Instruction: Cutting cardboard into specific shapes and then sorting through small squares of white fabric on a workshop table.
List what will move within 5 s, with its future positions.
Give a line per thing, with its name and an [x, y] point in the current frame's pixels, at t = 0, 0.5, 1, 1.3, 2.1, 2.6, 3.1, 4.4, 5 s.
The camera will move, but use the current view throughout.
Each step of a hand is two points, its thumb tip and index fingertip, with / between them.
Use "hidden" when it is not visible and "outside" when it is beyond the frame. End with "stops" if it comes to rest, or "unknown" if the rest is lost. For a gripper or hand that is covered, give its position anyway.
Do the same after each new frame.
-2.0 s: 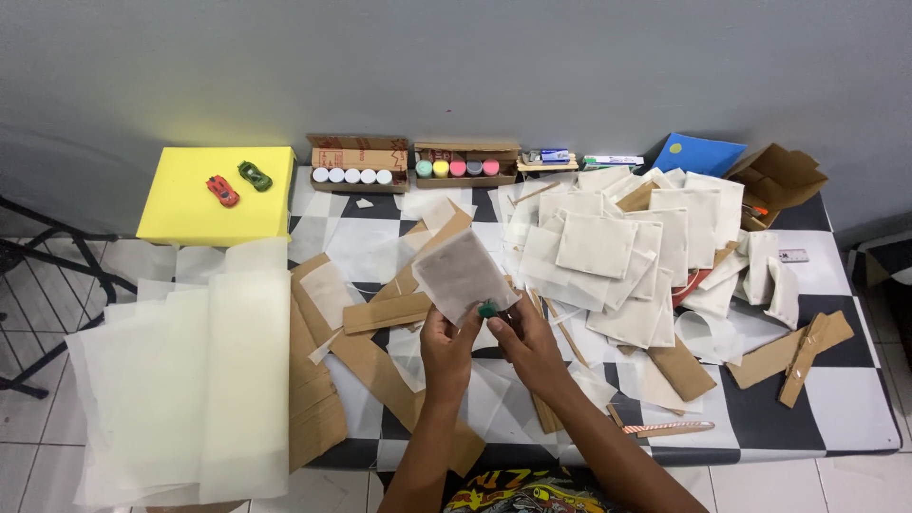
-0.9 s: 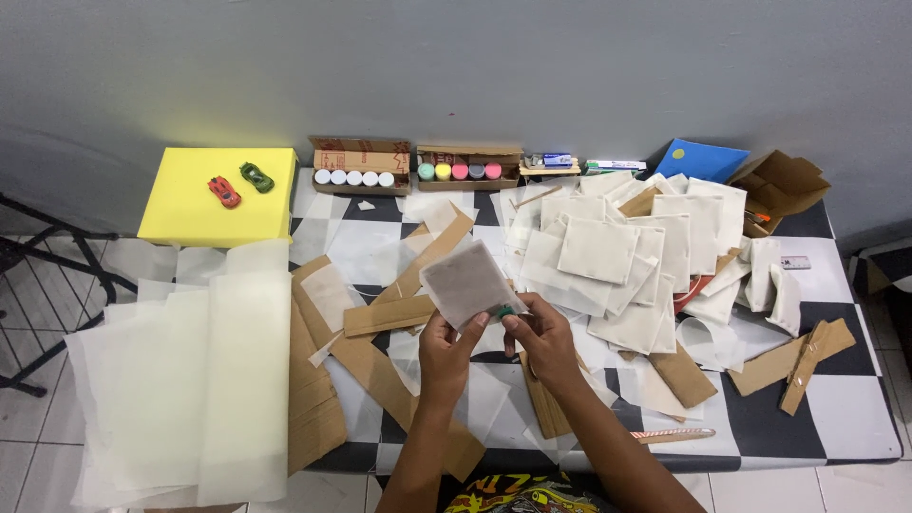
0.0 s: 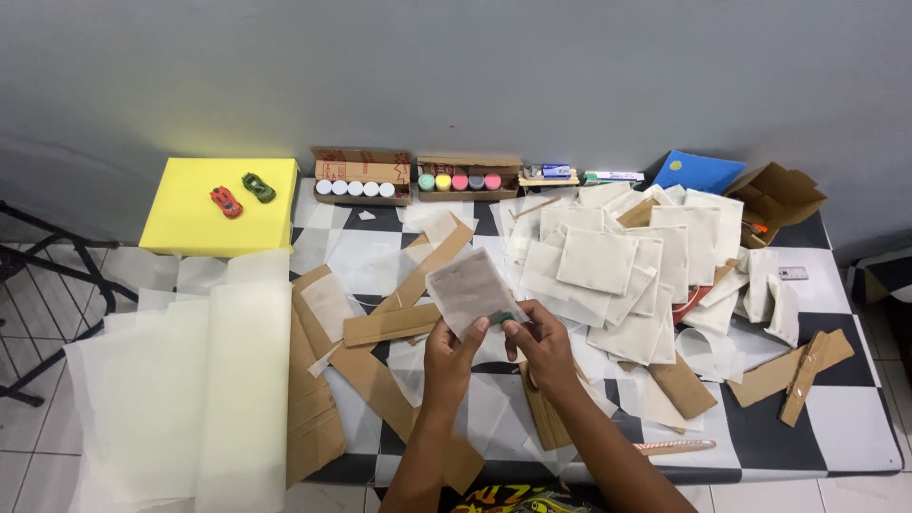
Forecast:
cardboard square covered in white fabric: [475, 295] [477, 288] [472, 293] [468, 292] [473, 295] [490, 284] [497, 285] stops
small green stapler: [500, 318] [497, 318] [499, 317] [498, 317] [505, 313] [519, 304] [503, 321] stops
left hand: [484, 320]/[475, 310] [480, 306]/[479, 303] [489, 308]/[472, 292] [487, 309]/[464, 293] [477, 308]/[469, 302] [490, 316]/[486, 317] [496, 319]/[491, 319] [495, 322]/[488, 314] [494, 324]/[485, 314]
right hand: [508, 322]/[504, 315] [503, 323]/[502, 323] [503, 322]/[502, 324] [503, 321]/[502, 324] [513, 311]/[510, 316] [526, 305]/[519, 311] [506, 324]/[503, 327] [507, 321]/[509, 328] [501, 335]/[509, 328]

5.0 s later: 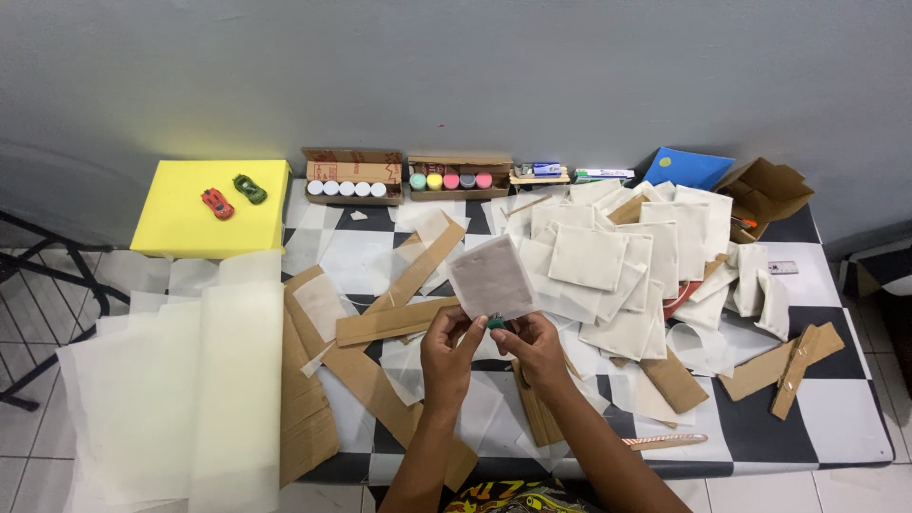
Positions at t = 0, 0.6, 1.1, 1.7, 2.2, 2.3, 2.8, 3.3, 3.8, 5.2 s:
cardboard square covered in white fabric: [493, 281] [491, 281] [491, 284] [491, 284] [498, 284] [500, 285] [504, 280] [505, 291] [501, 292] [481, 295]
right hand: [493, 333]/[502, 326] [503, 325]/[504, 316] [504, 327]/[504, 314] [504, 325]/[504, 333] [509, 320]/[508, 329] [510, 320]/[508, 325] [499, 333]/[500, 316] [492, 337]/[493, 315] [491, 341]/[493, 307] [495, 335]/[494, 326]

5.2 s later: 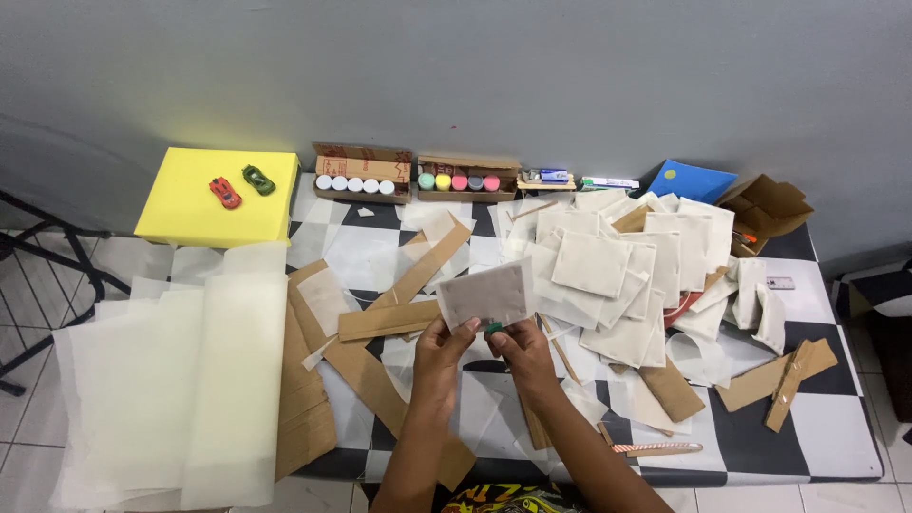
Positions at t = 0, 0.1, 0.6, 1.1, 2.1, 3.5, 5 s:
cardboard square covered in white fabric: [486, 296] [485, 294] [485, 294] [487, 295] [466, 315] [467, 288] [480, 292]
small green stapler: [493, 328] [493, 327] [494, 324] [497, 322] [523, 320] [486, 313] [490, 313]
left hand: [482, 319]/[471, 310] [483, 316]/[473, 304] [483, 317]/[471, 302] [488, 321]/[475, 305] [448, 313]/[426, 283] [471, 311]/[462, 307] [475, 315]/[470, 305]
right hand: [497, 337]/[496, 329] [497, 334]/[494, 320] [494, 328]/[495, 320] [502, 326]/[500, 311] [519, 334]/[516, 312] [487, 318]/[489, 310] [491, 319]/[504, 329]

